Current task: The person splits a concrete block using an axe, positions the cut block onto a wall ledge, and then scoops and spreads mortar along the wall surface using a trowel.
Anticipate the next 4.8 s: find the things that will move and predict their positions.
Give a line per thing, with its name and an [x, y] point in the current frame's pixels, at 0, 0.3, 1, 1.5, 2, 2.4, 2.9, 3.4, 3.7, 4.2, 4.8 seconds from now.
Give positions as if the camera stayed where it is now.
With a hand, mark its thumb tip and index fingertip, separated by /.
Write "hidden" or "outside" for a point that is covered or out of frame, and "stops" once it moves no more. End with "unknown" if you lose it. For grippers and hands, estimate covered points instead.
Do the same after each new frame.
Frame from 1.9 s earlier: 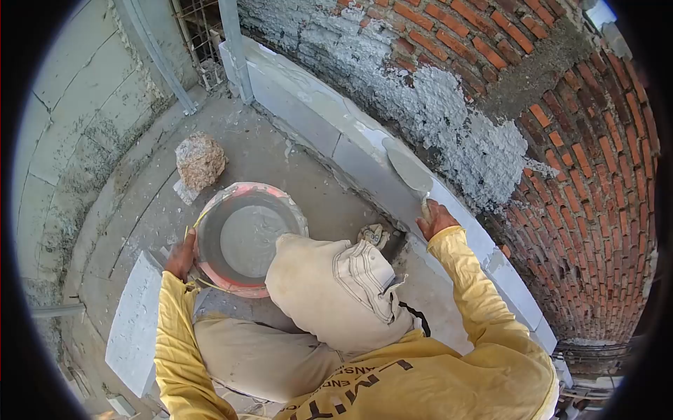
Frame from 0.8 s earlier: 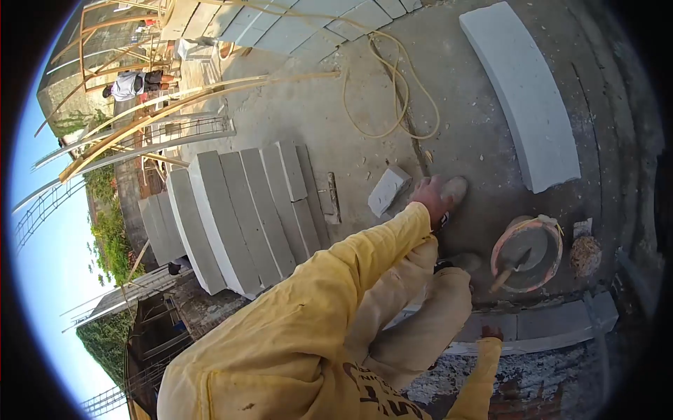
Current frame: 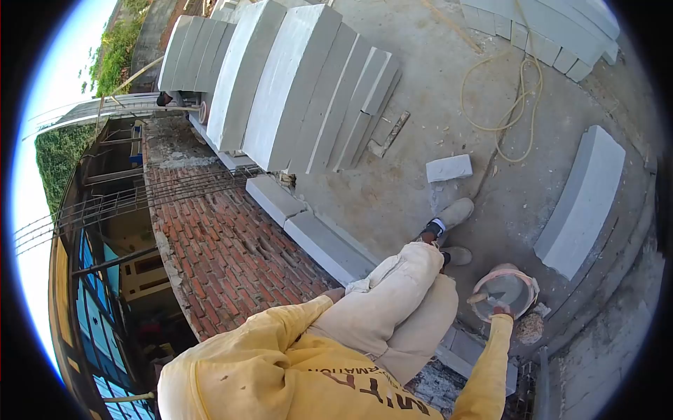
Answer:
small metal axe: [390, 135] [390, 135] [390, 135] [390, 135] [397, 143] [404, 151] [290, 76] [208, 71] [208, 68] [209, 66] [117, 50]
left hand: [346, 299]/[341, 295] [324, 286]/[321, 284] [250, 156]/[265, 164] [250, 147]/[259, 150] [249, 151]/[262, 155] [254, 152]/[268, 162] [226, 157]/[237, 161] [203, 132]/[219, 144] stops
right hand: [493, 305]/[497, 302] [486, 297]/[491, 292] [411, 171]/[418, 173] [396, 136]/[398, 131] [396, 141]/[397, 138] [400, 173]/[416, 173] [287, 106]/[304, 102] [210, 81]/[219, 75] [209, 78]/[219, 71] [213, 77]/[217, 75] [140, 81]/[145, 79]

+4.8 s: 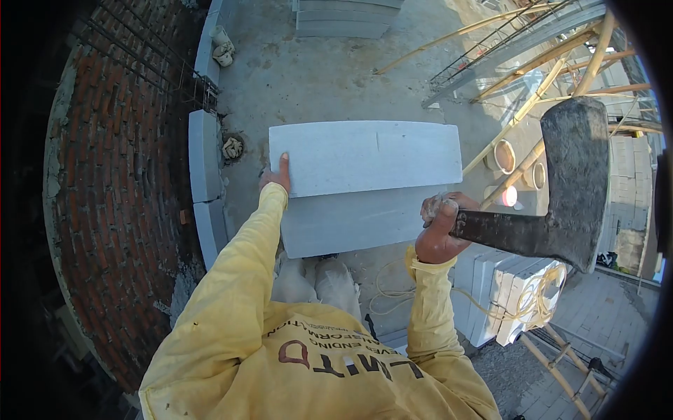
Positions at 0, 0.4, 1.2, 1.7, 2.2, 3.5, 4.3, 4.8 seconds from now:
small metal axe: [547, 215] [391, 184] [394, 196] [399, 201] [553, 167] [449, 141] [479, 177] [498, 160]
light grey concrete block: [364, 157] [365, 158] [366, 158] [366, 157] [365, 157] [370, 155] [370, 172] [380, 194]
left hand: [287, 155]/[271, 166] [287, 153]/[268, 167] [288, 153]/[272, 162] [287, 155]/[270, 168] [286, 155]/[269, 169] [287, 153]/[271, 169] [267, 187]/[264, 190] [271, 188]/[248, 181]
right hand: [444, 201]/[441, 200] [383, 221]/[388, 227] [384, 232]/[388, 239] [391, 238]/[394, 243] [465, 184]/[453, 189] [433, 170]/[435, 178] [466, 197]/[465, 201] [488, 185]/[489, 189]

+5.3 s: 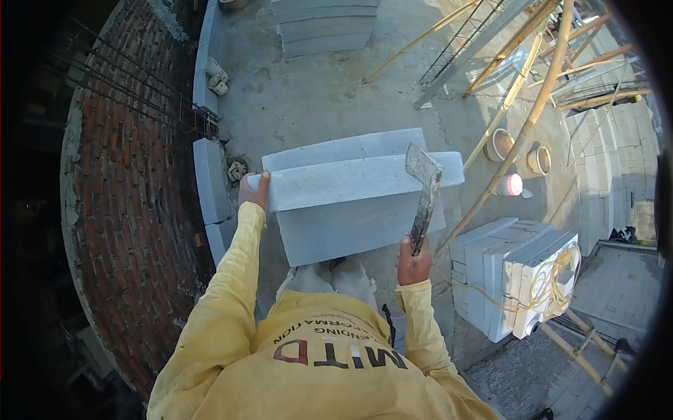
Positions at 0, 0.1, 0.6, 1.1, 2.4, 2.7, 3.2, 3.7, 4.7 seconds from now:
small metal axe: [425, 196] [392, 201] [378, 200] [558, 306] [480, 174] [489, 167] [465, 135] [444, 135] [353, 194]
light grey concrete block: [355, 178] [355, 180] [350, 181] [353, 180] [355, 182] [355, 181] [349, 204] [343, 195] [341, 199]
left hand: [269, 174]/[253, 176] [268, 174]/[253, 177] [269, 176]/[255, 178] [269, 173]/[254, 174] [239, 175]/[256, 172] [246, 170]/[264, 171] [244, 193]/[261, 196] [253, 184]/[257, 190] [262, 200]/[275, 200]
right hand: [406, 239]/[409, 237] [387, 244]/[392, 240] [373, 237]/[382, 242] [420, 260]/[414, 257] [452, 198]/[454, 200] [470, 174]/[468, 179] [454, 148]/[459, 157] [432, 163]/[434, 162] [358, 231]/[368, 232]

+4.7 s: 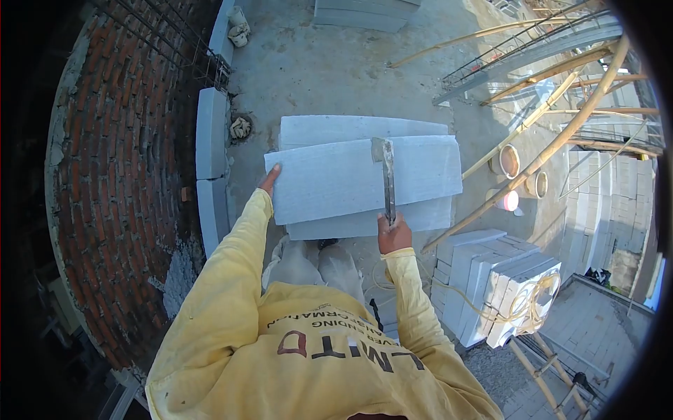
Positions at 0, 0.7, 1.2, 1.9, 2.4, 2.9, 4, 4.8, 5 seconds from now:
small metal axe: [387, 176] [398, 194] [388, 208] [399, 213] [419, 195] [418, 209] hidden hidden hidden
light grey concrete block: [362, 178] [362, 177] [361, 178] [320, 175] [323, 180] [315, 238] [247, 365] [247, 395] [260, 403]
left hand: [279, 163]/[289, 165] [285, 190]/[288, 186] [285, 196]/[282, 192] [280, 188]/[279, 186] [284, 196]/[281, 187] [315, 275]/[284, 266] [261, 386]/[262, 368] [262, 406]/[254, 394] [274, 412]/[266, 401]
right hand: [381, 215]/[389, 219] [389, 232]/[394, 238] [383, 241]/[389, 244] [384, 247]/[390, 251] [407, 228]/[423, 218] [345, 234]/[336, 236] [237, 364]/[242, 350] [230, 402]/[225, 385] [243, 410]/[244, 399]

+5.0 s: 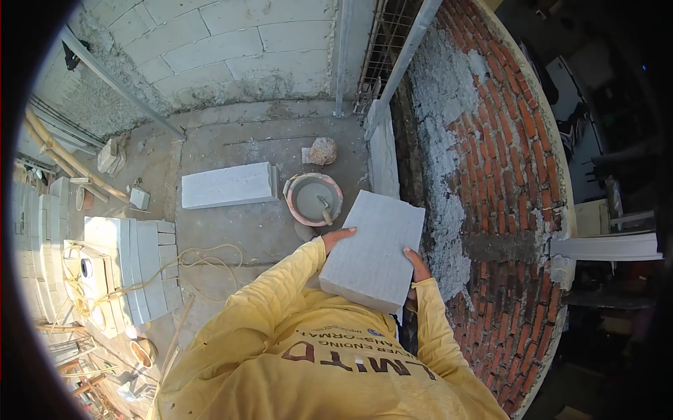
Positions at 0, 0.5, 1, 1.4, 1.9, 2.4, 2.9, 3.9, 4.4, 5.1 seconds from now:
light grey concrete block: [373, 250] [367, 185] [414, 133] [404, 112] [392, 102] [390, 101] [389, 101] [391, 104] [390, 107] [387, 101]
left hand: [354, 229]/[364, 235] [346, 164]/[357, 177] [278, 225]/[276, 239] [321, 252]/[320, 260] [316, 255]/[318, 262] [321, 255]/[320, 258] [326, 256]/[323, 257] stops
right hand: [407, 249]/[401, 245] [394, 169]/[397, 175] [414, 127]/[440, 120] [400, 113]/[414, 97] [391, 105]/[404, 90] [387, 107]/[400, 91] [386, 107]/[398, 92] [386, 108]/[399, 94] [394, 108]/[406, 99] [385, 119]/[401, 105]

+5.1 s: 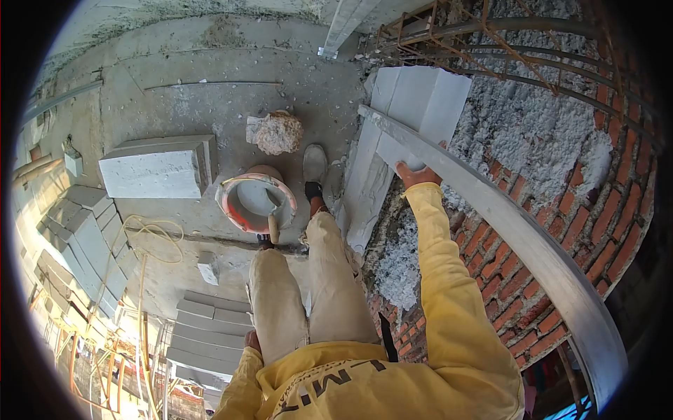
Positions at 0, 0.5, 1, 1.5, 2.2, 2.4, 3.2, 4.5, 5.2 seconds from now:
left hand: [264, 335]/[260, 331] [262, 333]/[260, 330] [255, 331]/[253, 326] [245, 330]/[245, 326] [241, 326]/[241, 322] [241, 325]/[240, 322] [358, 88]/[349, 67] [341, 95]/[336, 77] [262, 298]/[249, 285]
right hand: [399, 164]/[444, 145] [396, 164]/[439, 143] [398, 163]/[437, 144] [398, 164]/[436, 147] [399, 168]/[435, 148] [399, 166]/[436, 148] [323, 173]/[330, 162] [346, 110]/[357, 98] [271, 219]/[274, 218]

